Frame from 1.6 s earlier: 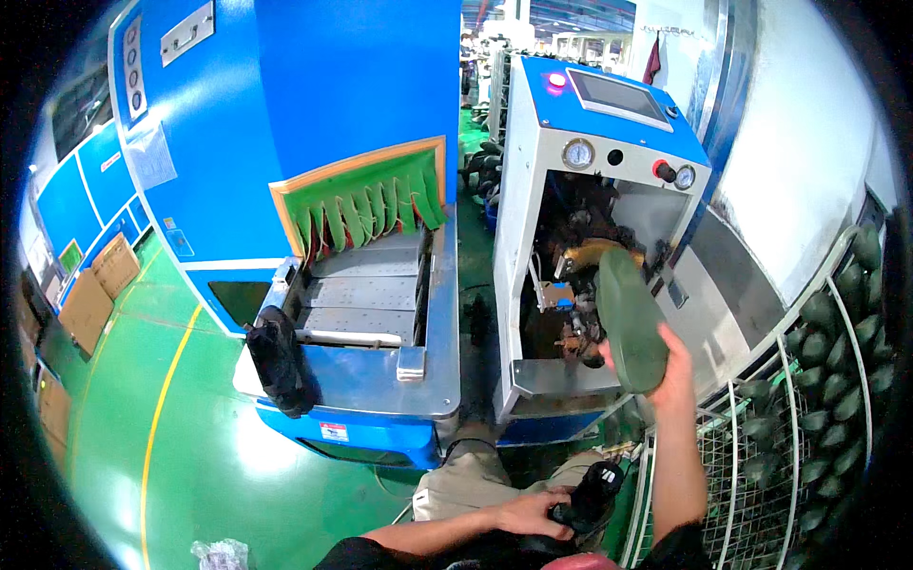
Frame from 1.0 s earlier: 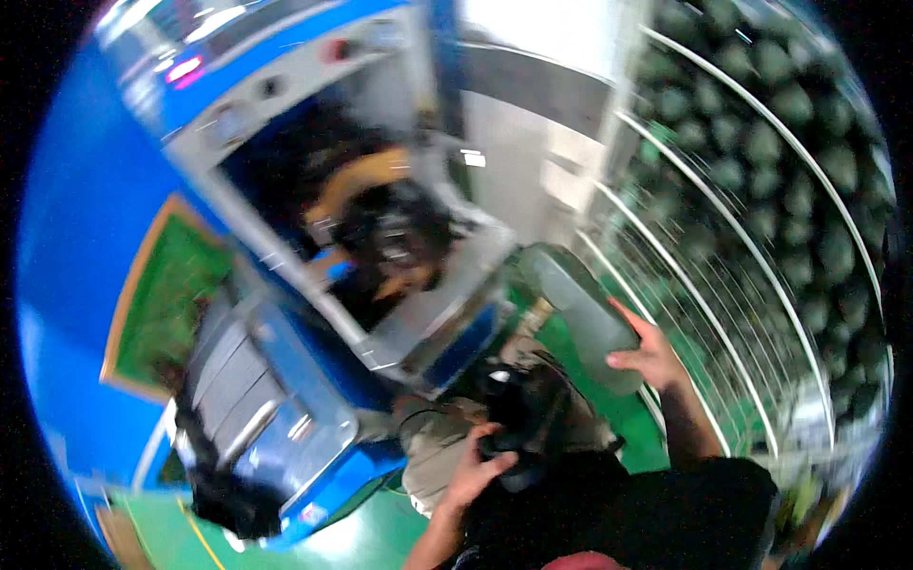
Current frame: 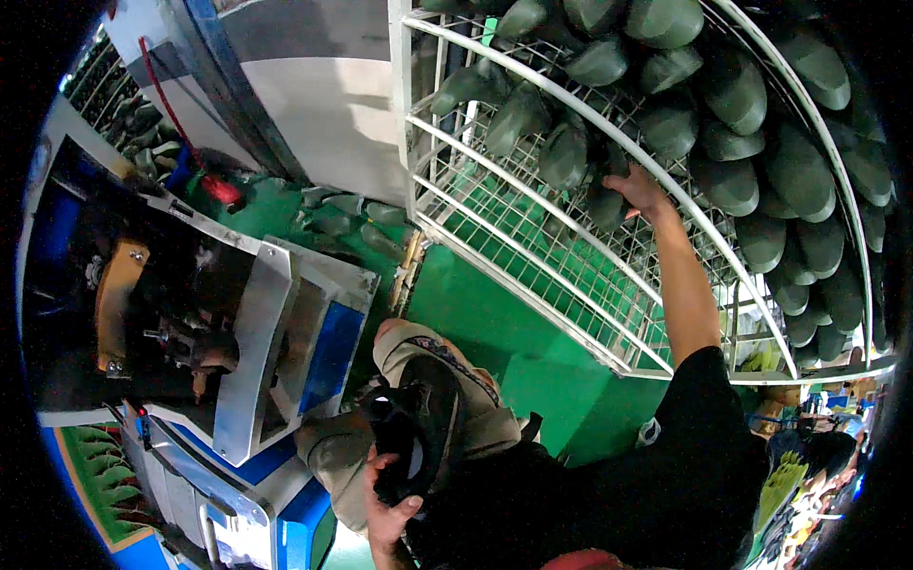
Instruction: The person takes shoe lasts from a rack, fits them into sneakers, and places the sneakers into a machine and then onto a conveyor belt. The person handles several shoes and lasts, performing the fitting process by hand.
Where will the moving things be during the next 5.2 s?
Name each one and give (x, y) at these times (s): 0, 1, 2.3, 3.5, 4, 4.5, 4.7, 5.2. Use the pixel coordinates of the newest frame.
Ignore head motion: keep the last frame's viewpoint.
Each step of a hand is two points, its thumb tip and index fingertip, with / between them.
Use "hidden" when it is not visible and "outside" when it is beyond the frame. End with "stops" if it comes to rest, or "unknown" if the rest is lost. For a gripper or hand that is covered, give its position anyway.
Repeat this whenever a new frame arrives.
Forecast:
green shoe last: (611, 192) hidden hidden hidden hidden (570, 193) stops
black sneaker: (418, 427) outside outside outside hidden hidden hidden hidden
left hand: (422, 496)/(390, 461) outside outside (309, 514)/(304, 510) (243, 521)/(231, 529) (220, 505)/(215, 512) (217, 493)/(202, 494) (224, 502)/(209, 497)
right hand: (605, 178)/(615, 164) (399, 316)/(383, 296) (353, 432)/(336, 428) (381, 343)/(377, 335) (385, 369)/(378, 356) (375, 381)/(369, 369) stops

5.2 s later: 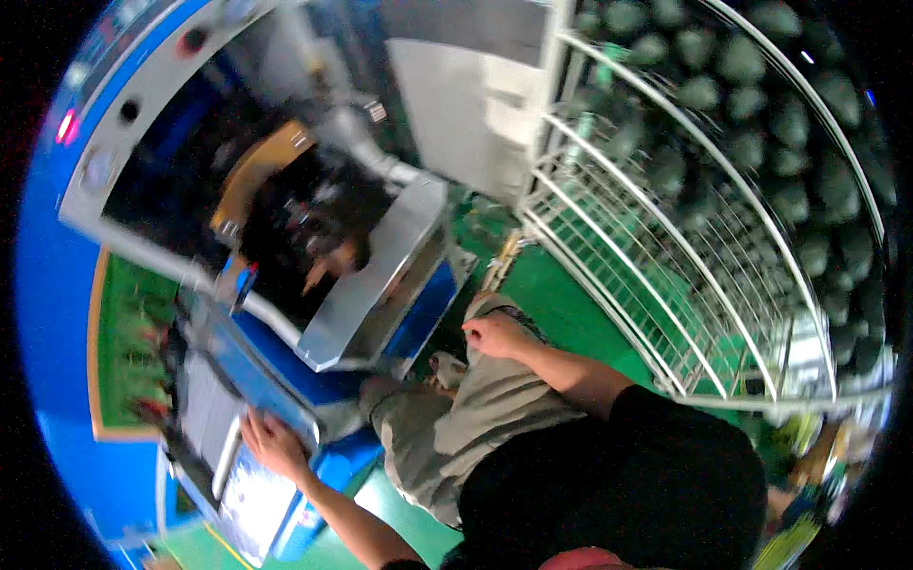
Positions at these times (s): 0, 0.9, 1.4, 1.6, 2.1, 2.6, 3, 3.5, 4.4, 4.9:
black sneaker: hidden (165, 350) (165, 350) (165, 350) (164, 340) (190, 393) (175, 402) (222, 485) (236, 468) (255, 476)
green shoe last: hidden hidden hidden hidden hidden (164, 360) (184, 370) (219, 464) (237, 450) (229, 461)
left hand: (266, 418)/(250, 408) (273, 409)/(255, 401) (274, 408)/(260, 401) (249, 396)/(238, 392) (198, 341)/(165, 363) (192, 380)/(173, 381) (190, 408)/(162, 386) (252, 493)/(213, 484) (257, 484)/(214, 463) (262, 495)/(237, 503)
right hand: (470, 336)/(467, 326) (484, 325)/(481, 314) (373, 294)/(386, 288) (371, 297)/(389, 289) (379, 306)/(391, 293) (370, 301)/(383, 294) (363, 299)/(374, 292) (369, 282)/(377, 278) (369, 291)/(379, 286) (340, 318)/(352, 316)

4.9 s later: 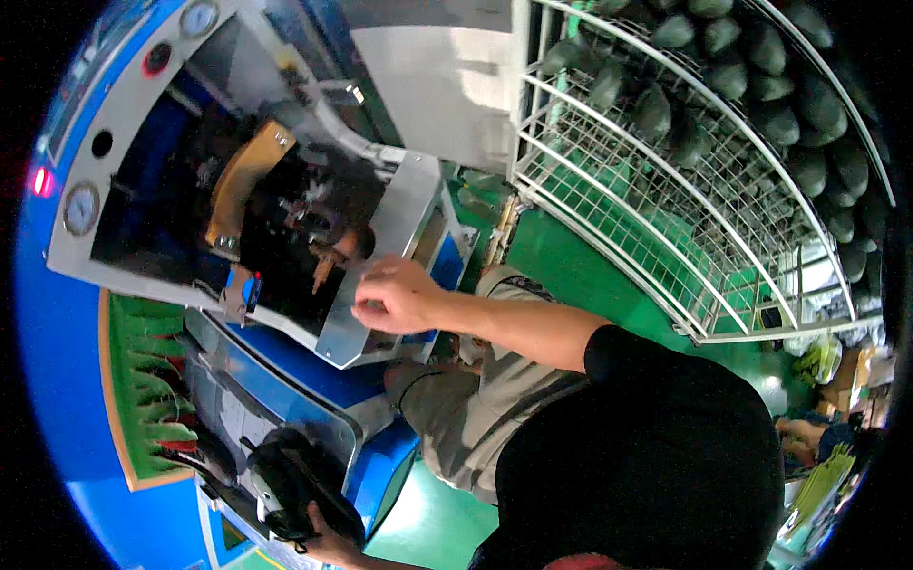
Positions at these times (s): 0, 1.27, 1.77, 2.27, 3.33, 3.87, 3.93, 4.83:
black sneaker: (300, 487) (546, 323) (506, 356) (511, 357) (523, 379) (533, 354) (531, 353) (485, 293)
green shoe last: (271, 477) (466, 309) (424, 342) (441, 336) (468, 334) (483, 292) (482, 292) (433, 262)
left hand: (310, 505)/(286, 519) (353, 423)/(348, 407) (412, 426)/(408, 412) (435, 450)/(414, 433) (506, 420)/(504, 405) (507, 390)/(491, 367) (507, 389)/(493, 369) (472, 348)/(479, 365)
right hand: (357, 310)/(369, 306) (551, 318)/(520, 308) (504, 340)/(489, 288) (499, 350)/(506, 288) (536, 319)/(508, 330) (559, 286)/(525, 303) (558, 287)/(525, 303) (514, 240)/(473, 221)

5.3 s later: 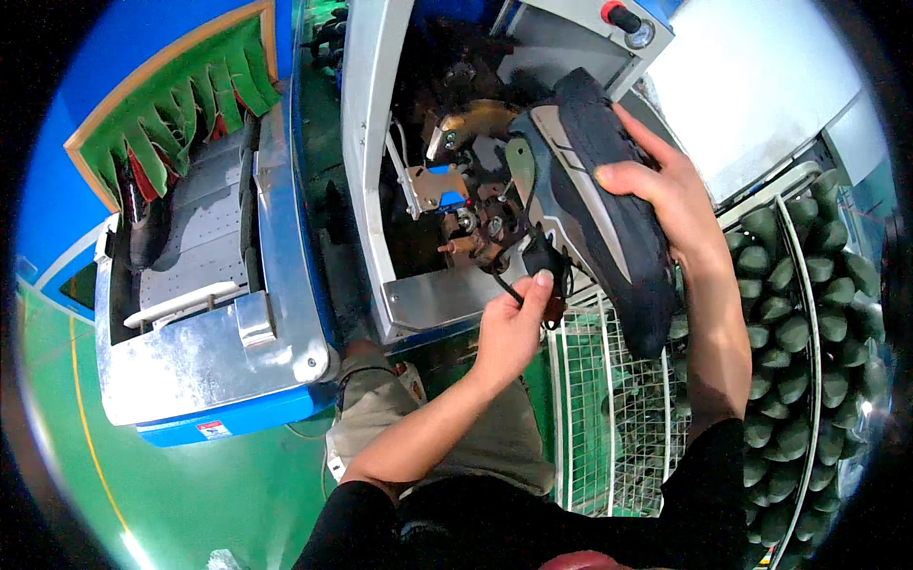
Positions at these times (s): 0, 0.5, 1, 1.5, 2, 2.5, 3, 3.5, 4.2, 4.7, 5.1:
black sneaker: (599, 214) (577, 208) (549, 184) (574, 185) (591, 380) (525, 457) (482, 448) (470, 428) (481, 430) (134, 377) (117, 383)
green shoe last: (522, 168) (499, 175) (520, 187) (543, 202) (567, 219) (536, 215) (588, 380) (681, 457) (689, 401) hidden hidden
left hand: (543, 275)/(550, 308) (502, 278)/(526, 279) (473, 358)/(491, 364) (487, 386)/(498, 385) (479, 381)/(522, 359) (518, 495)/(501, 443) (471, 471)/(463, 411) (435, 430)/(432, 402) (448, 442)/(432, 421) (141, 486)/(128, 454) (145, 432)/(129, 431)
right hand: (605, 174)/(610, 118) (536, 173)/(557, 113) (525, 149)/(544, 93) (551, 176)/(585, 106) (570, 438)/(598, 411) (572, 216)/(537, 198) (592, 436)/(611, 379) (680, 456)/(685, 455) (696, 416)/(706, 424) (532, 316)/(531, 309) (485, 264)/(492, 283)

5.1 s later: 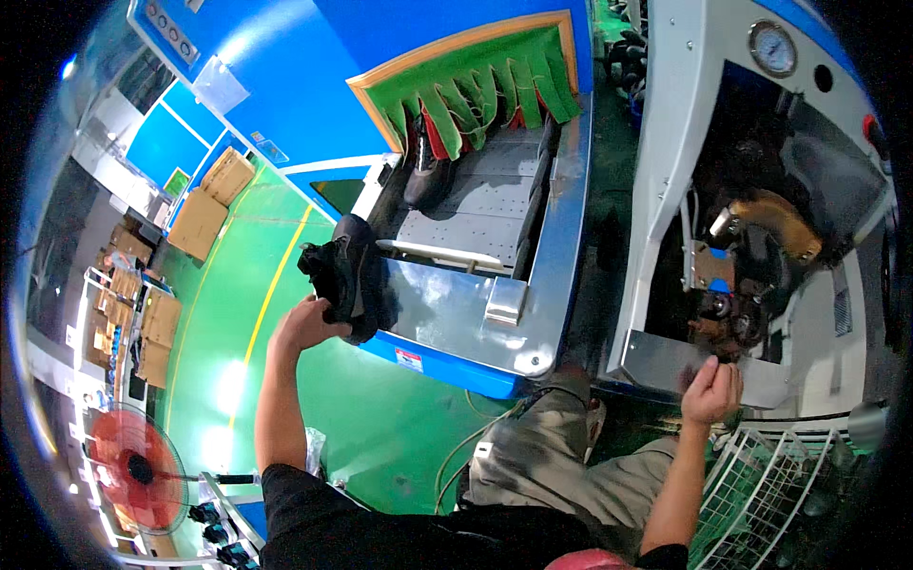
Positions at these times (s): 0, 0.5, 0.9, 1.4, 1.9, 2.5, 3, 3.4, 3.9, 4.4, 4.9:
black sneaker: (427, 174) (423, 170) (428, 165) (419, 211) (421, 281) (417, 288) (556, 446) (638, 507) (634, 509) (634, 510) (615, 497)
green shoe last: hidden hidden hidden hidden (412, 223) (417, 221) (546, 382) (650, 439) (651, 440) (648, 436) (611, 424)
left hand: (345, 324)/(329, 315) (444, 189)/(410, 175) (449, 197)/(410, 178) (415, 252)/(386, 233) (433, 344)/(387, 311) (432, 287)/(401, 281) (513, 458)/(518, 418) (590, 463)/(607, 464) (536, 419)/(552, 416) (580, 486)/(589, 477) (544, 490)/(547, 491)
right hand: (716, 356)/(712, 377) (713, 369)/(710, 389) (711, 369)/(709, 388) (712, 358)/(709, 377) (709, 347)/(709, 365) (656, 437)/(653, 447) (587, 470)/(607, 430) (666, 512)/(662, 478) (657, 517)/(667, 481) (649, 519)/(686, 481) (634, 506)/(668, 470)

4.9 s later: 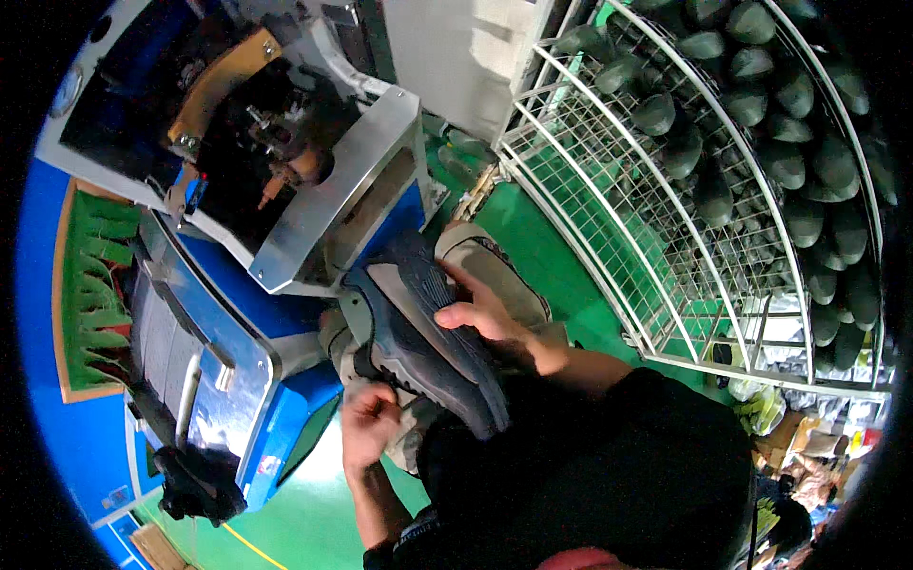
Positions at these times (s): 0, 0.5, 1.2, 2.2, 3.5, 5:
black sneaker: (425, 335) (464, 301) (291, 65) (254, 98) (461, 324) (476, 312)
green shoe last: (355, 312) (412, 265) (212, 108) hidden (255, 125) (727, 268)
left hand: (394, 403)/(393, 402) (442, 351)/(407, 328) (336, 163)/(328, 145) (281, 257)/(313, 255) (408, 325)/(441, 305) (443, 390)/(438, 332)
right hand: (441, 317)/(435, 260) (488, 260)/(441, 257) (235, 39)/outside (212, 85)/(212, 31) (490, 310)/(442, 147) (732, 250)/(736, 250)

